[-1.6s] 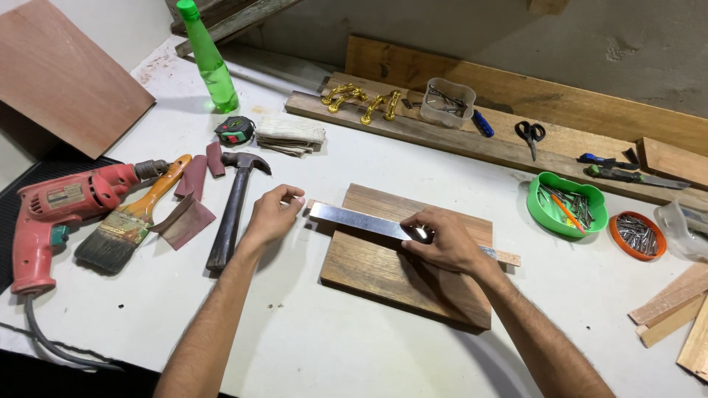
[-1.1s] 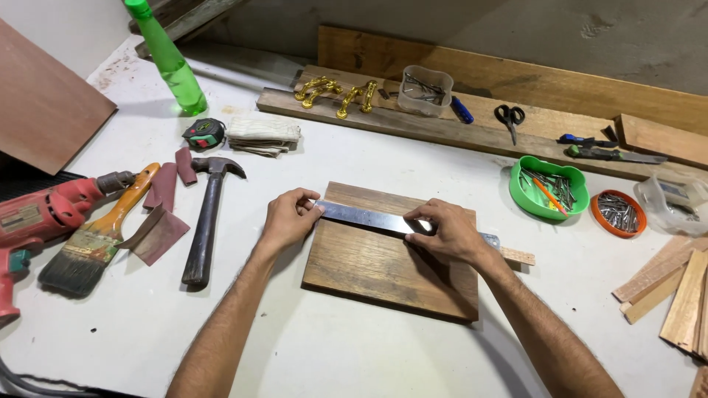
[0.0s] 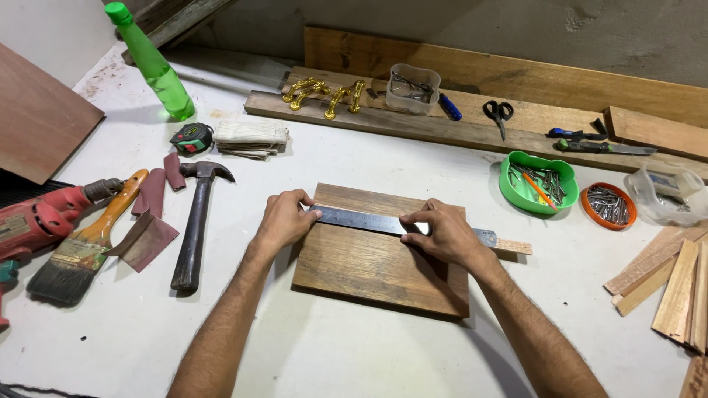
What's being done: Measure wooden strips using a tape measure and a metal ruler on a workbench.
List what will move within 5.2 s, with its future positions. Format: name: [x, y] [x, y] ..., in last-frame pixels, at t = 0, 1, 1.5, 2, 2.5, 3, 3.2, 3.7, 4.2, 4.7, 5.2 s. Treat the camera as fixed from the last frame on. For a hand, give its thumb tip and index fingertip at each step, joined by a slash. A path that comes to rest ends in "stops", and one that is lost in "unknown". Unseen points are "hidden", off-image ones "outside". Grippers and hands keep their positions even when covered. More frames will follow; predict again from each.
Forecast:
metal ruler: [399, 226] [400, 227] [400, 231] [400, 231] [402, 231] [403, 232] [403, 231] [398, 229] [467, 220] [486, 235] [480, 229]
left hand: [319, 214]/[311, 207] [320, 216]/[310, 210] [321, 214]/[310, 210] [321, 214]/[309, 209] [322, 219]/[313, 208] [324, 218]/[313, 209] [324, 217]/[314, 208] [316, 215]/[304, 212] [391, 207]/[386, 196] [417, 220]/[412, 213] [410, 216]/[404, 211]
right hand: [403, 243]/[404, 223] [418, 241]/[418, 224] [421, 248]/[421, 231] [421, 247]/[422, 231] [422, 248]/[429, 234] [423, 247]/[428, 234] [423, 247]/[427, 233] [419, 244]/[425, 231] [513, 245]/[518, 224] [543, 259]/[540, 235] [533, 252]/[530, 227]

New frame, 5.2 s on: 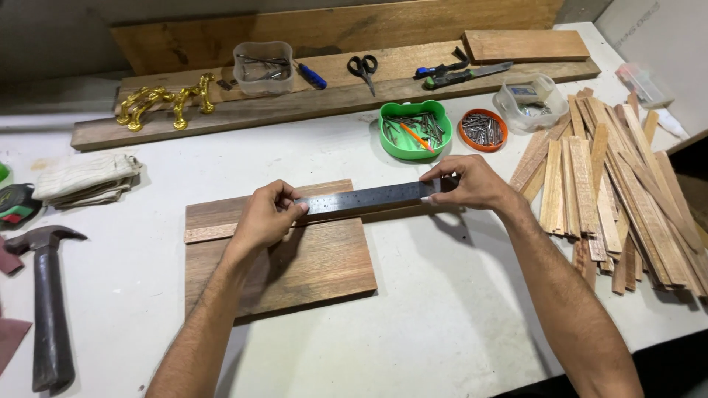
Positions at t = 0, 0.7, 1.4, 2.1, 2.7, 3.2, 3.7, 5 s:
metal ruler: [378, 196] [235, 189] [227, 178] [238, 181] stops
long wooden strip: [221, 231] [221, 231] [221, 231] [221, 231] [298, 240] [262, 241] [279, 206] [387, 179]
left hand: [304, 207]/[299, 203] [152, 218]/[137, 196] [149, 203]/[133, 181] [205, 217]/[194, 197] [237, 241]/[231, 230] [204, 249]/[200, 237] [253, 195]/[246, 185] [261, 241]/[238, 212]
right hand: [430, 203]/[421, 179] [286, 189]/[282, 171] [275, 178]/[274, 161] [317, 210]/[319, 195] [373, 226]/[370, 212] [347, 226]/[343, 215] [364, 227]/[362, 217] [341, 237]/[359, 206]

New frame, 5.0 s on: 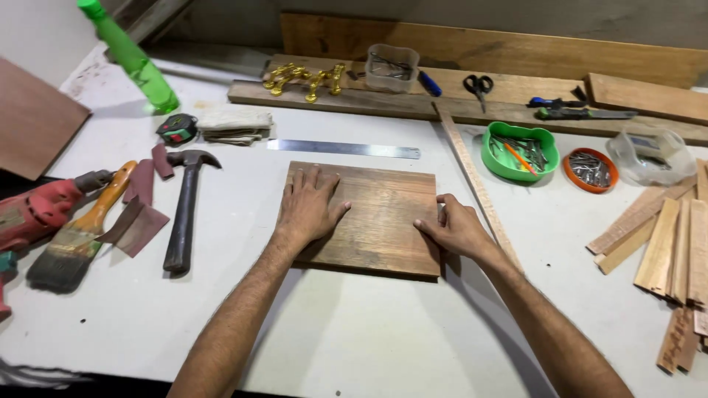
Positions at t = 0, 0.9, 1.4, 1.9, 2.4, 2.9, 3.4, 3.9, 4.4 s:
long wooden strip: [475, 182] [475, 182] [472, 182] [451, 201] [435, 212] [436, 211] [437, 214] [427, 207] [427, 207]
dark rectangular wooden board: [363, 218] [279, 208] [265, 210] stops
left hand: [347, 206]/[334, 177] [283, 198]/[268, 173] [410, 185]/[404, 157] [431, 193]/[428, 168] [422, 208]/[427, 182] [426, 201]/[429, 178] [428, 199]/[432, 176] [439, 181]/[440, 166] [566, 209]/[567, 192]
right hand: [418, 223]/[439, 202] [348, 208]/[363, 183] [467, 197]/[478, 181] [444, 211]/[456, 190] [432, 217]/[444, 195] [432, 212]/[441, 189] [435, 208]/[444, 185] [460, 215]/[471, 187] [593, 238]/[605, 218]

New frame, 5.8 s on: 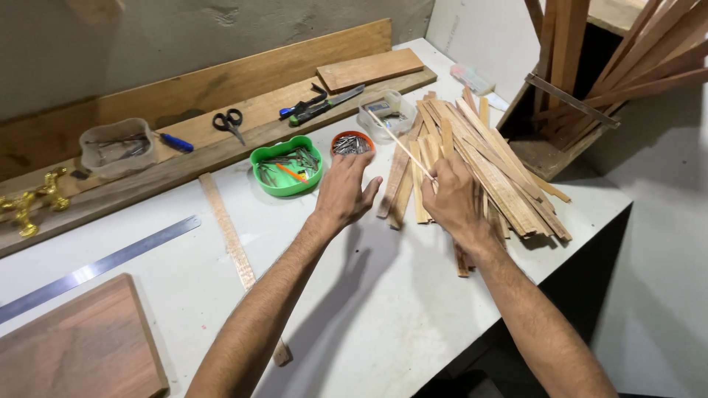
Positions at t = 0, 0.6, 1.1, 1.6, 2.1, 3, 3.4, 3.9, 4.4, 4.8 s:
short pale wooden strip: [400, 145] [301, 172] [142, 237] [67, 339] [59, 360] [103, 325] [241, 232] [382, 200] [403, 193] [401, 192]
left hand: [379, 179]/[371, 154] [295, 180]/[275, 172] [61, 246]/[34, 235] outside outside outside [164, 236]/[172, 231] [343, 202]/[337, 194] [381, 201]/[374, 183] [360, 195]/[357, 177]
right hand: [431, 177]/[435, 178] [345, 201]/[351, 201] [214, 251]/[211, 247] [150, 323]/[142, 311] [144, 339]/[137, 329] [180, 311]/[166, 298] [288, 239]/[289, 218] [402, 209]/[406, 192] [419, 203]/[428, 182] [404, 193]/[414, 175]

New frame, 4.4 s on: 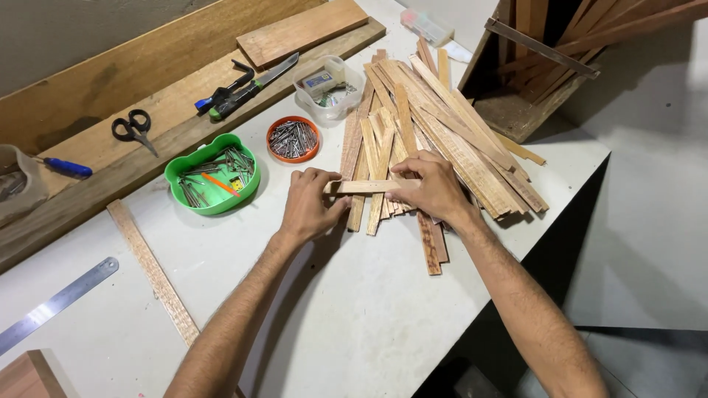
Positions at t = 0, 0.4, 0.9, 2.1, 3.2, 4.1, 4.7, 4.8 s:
short pale wooden strip: [371, 187] [366, 191] [368, 218] stops
left hand: [346, 201]/[335, 180] [320, 201]/[313, 180] [232, 238]/[220, 216] [201, 341]/[156, 275] outside [137, 361]/[98, 325] [220, 346]/[163, 274] [218, 346]/[160, 270]
right hand: [389, 199]/[396, 173] [370, 192]/[379, 170] [278, 226]/[279, 204] [193, 329]/[174, 284] outside [167, 328]/[153, 287] [191, 299]/[173, 261] [189, 290]/[172, 253]

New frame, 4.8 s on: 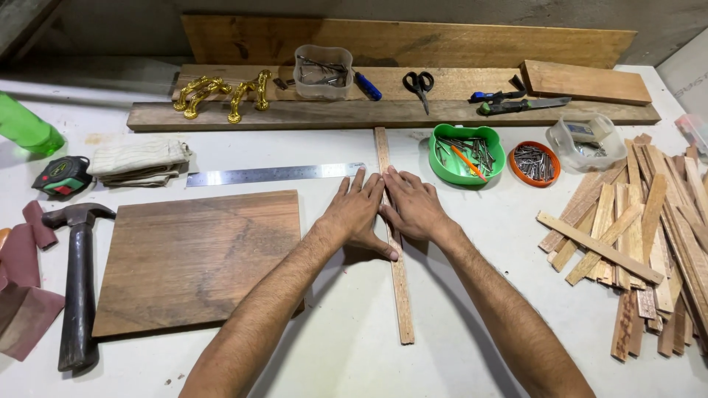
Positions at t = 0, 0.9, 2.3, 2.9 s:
folded maroon sandpaper sheet: [24, 320] [24, 320] [106, 232] [321, 188]
left hand: [391, 262]/[380, 180] [219, 202]/[199, 179] [51, 296]/[34, 282] [313, 209]/[305, 181]
right hand: [384, 208]/[388, 174] [250, 210]/[243, 172] [99, 228]/[62, 171] [339, 194]/[325, 188]

